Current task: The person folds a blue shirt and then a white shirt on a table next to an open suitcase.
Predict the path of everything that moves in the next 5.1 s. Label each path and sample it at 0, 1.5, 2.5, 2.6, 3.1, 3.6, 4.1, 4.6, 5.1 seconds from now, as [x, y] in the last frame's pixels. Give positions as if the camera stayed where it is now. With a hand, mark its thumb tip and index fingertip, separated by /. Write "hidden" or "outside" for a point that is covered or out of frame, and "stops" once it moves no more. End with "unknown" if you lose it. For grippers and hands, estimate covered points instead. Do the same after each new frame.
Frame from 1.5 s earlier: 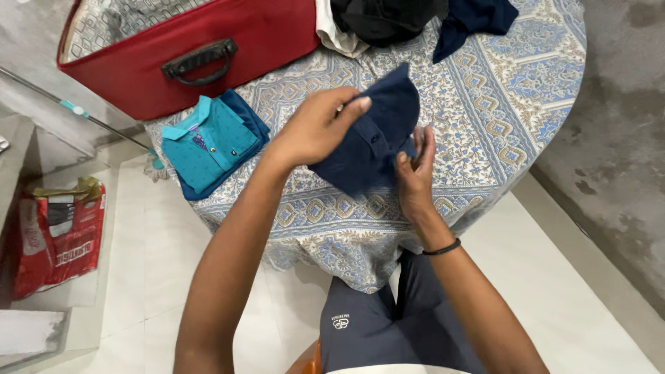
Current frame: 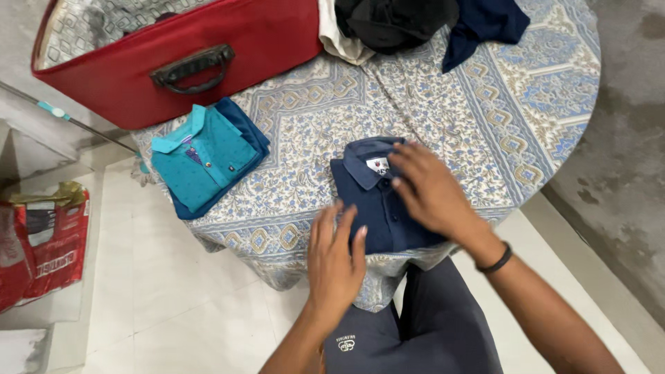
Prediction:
navy blue collared shirt: [382, 203] [393, 204] [386, 202] [386, 202] [386, 202] [389, 202] [389, 198] [326, 210] [222, 180]
left hand: [362, 232]/[350, 209] [344, 162]/[337, 158] [373, 184]/[353, 157] [372, 185]/[355, 159] [376, 209]/[357, 176] [348, 191]/[334, 188] [356, 185]/[344, 184] [278, 208]/[268, 199] [173, 188]/[159, 182]
right hand: [396, 184]/[393, 157] [388, 142]/[387, 137] [386, 186]/[392, 154] [386, 188]/[392, 157] [389, 208]/[399, 169] [413, 186]/[433, 180] [410, 187]/[424, 175] [346, 191]/[347, 158] [225, 159]/[225, 125]

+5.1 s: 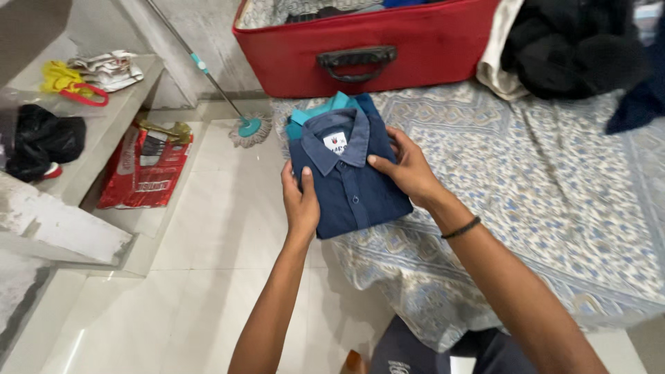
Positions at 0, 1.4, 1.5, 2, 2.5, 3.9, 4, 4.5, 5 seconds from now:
navy blue collared shirt: [348, 177] [329, 147] stops
white striped shirt: [498, 57] [498, 57] [498, 57] [498, 57] [498, 57] [498, 57] [498, 26] [500, 21] outside
left hand: [306, 170]/[292, 160] [323, 141]/[314, 118] [324, 139]/[314, 117] [337, 147]/[325, 122] [448, 193]/[445, 180] [487, 166]/[477, 151] stops
right hand: [369, 160]/[375, 128] [325, 139]/[330, 116] [325, 139]/[329, 116] [344, 152]/[344, 125] [457, 186]/[456, 159] [480, 102]/[491, 82] [479, 103]/[498, 81] [503, 72]/[519, 64] outside

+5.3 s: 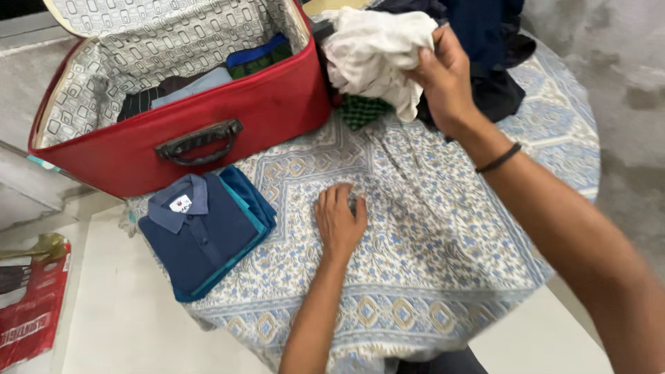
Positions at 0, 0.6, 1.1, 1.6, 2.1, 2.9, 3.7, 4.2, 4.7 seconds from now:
white striped shirt: [376, 57] [365, 221] [370, 250] [374, 230] [375, 214] [379, 243] [379, 257] [391, 295] [403, 311]
black buttoned garment: [494, 96] [494, 96] [494, 96] [431, 103] [476, 86] [488, 98] stops
left hand: [361, 196]/[350, 187] [341, 252]/[335, 227] [345, 282]/[358, 267] [361, 279]/[366, 267] [366, 288]/[371, 270] [362, 285]/[370, 263] [369, 274]/[373, 252] [374, 284]/[376, 263] [383, 259]/[368, 250]
right hand: [424, 48]/[420, 43] [394, 259]/[395, 244] [393, 186]/[414, 167] [376, 144]/[405, 124] [400, 53]/[405, 44] [382, 228]/[386, 226] [393, 262]/[386, 252] [401, 271]/[397, 256] [402, 252]/[434, 246]

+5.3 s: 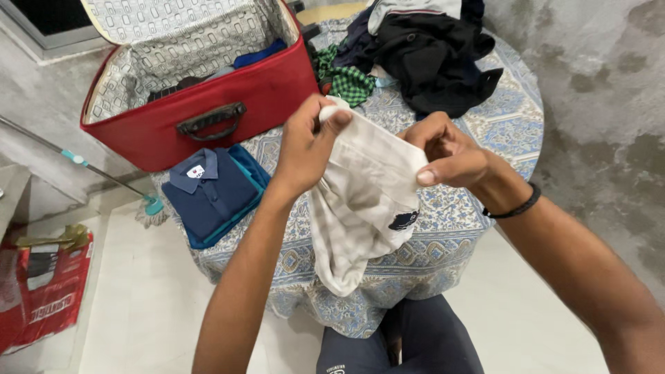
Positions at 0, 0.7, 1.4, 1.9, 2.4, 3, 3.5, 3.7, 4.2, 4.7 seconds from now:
white striped shirt: [362, 192] [340, 173] [355, 102] [386, 116] [378, 202] [376, 227] [373, 232] [374, 216] [376, 243] [376, 248]
left hand: [347, 110]/[340, 117] [273, 66]/[275, 74] outside outside [291, 90]/[289, 100] [311, 158]/[306, 135] [290, 173]/[284, 166] [297, 134]/[287, 135] [352, 168]/[346, 160] [363, 198]/[354, 175]
right hand: [425, 180]/[422, 176] [425, 103]/[423, 111] unknown

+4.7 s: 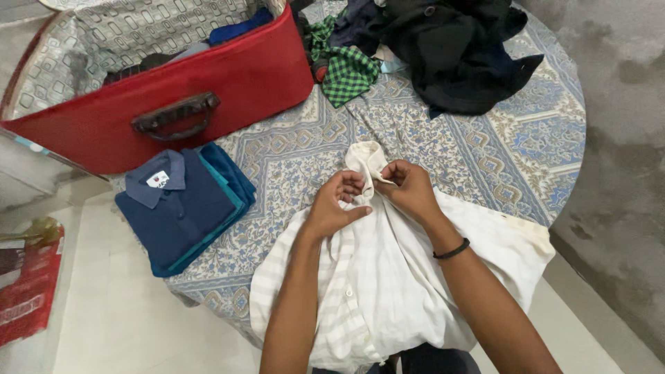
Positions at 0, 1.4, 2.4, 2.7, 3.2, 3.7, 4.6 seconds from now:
left hand: [369, 209]/[358, 179] [355, 182]/[348, 177] [352, 185]/[351, 185] [353, 186]/[350, 185] [355, 190]/[355, 188] [357, 184]/[356, 184] [343, 181]/[348, 183]
right hand: [375, 184]/[383, 178] [358, 185]/[361, 182] [362, 186]/[361, 180] [368, 184]/[362, 182] [365, 190]/[362, 186] [361, 190]/[362, 183] [355, 190]/[358, 184]

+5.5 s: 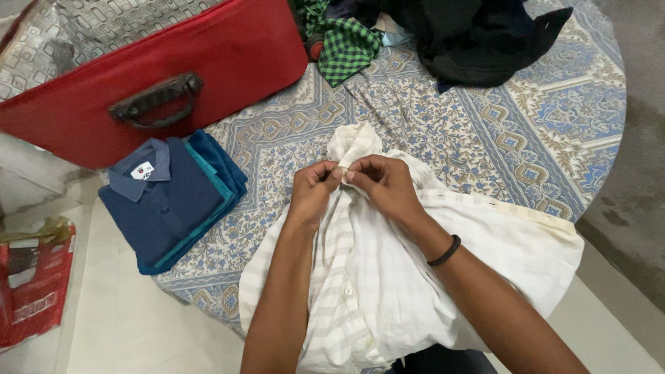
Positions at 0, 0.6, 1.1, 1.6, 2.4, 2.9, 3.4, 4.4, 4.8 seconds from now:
left hand: [341, 172]/[346, 172] [340, 174]/[344, 174] [347, 167]/[343, 165] [347, 161]/[344, 161] [342, 176]/[346, 185] [358, 209]/[357, 192] [358, 196]/[354, 185] [360, 199]/[354, 186] [359, 202]/[354, 190]
right hand: [350, 174]/[349, 173] [347, 179]/[349, 176] [354, 167]/[350, 164] [365, 164]/[367, 158] [369, 193]/[373, 190] [377, 198]/[397, 202] [374, 190]/[373, 191] [363, 199]/[371, 185] [365, 197]/[373, 182]

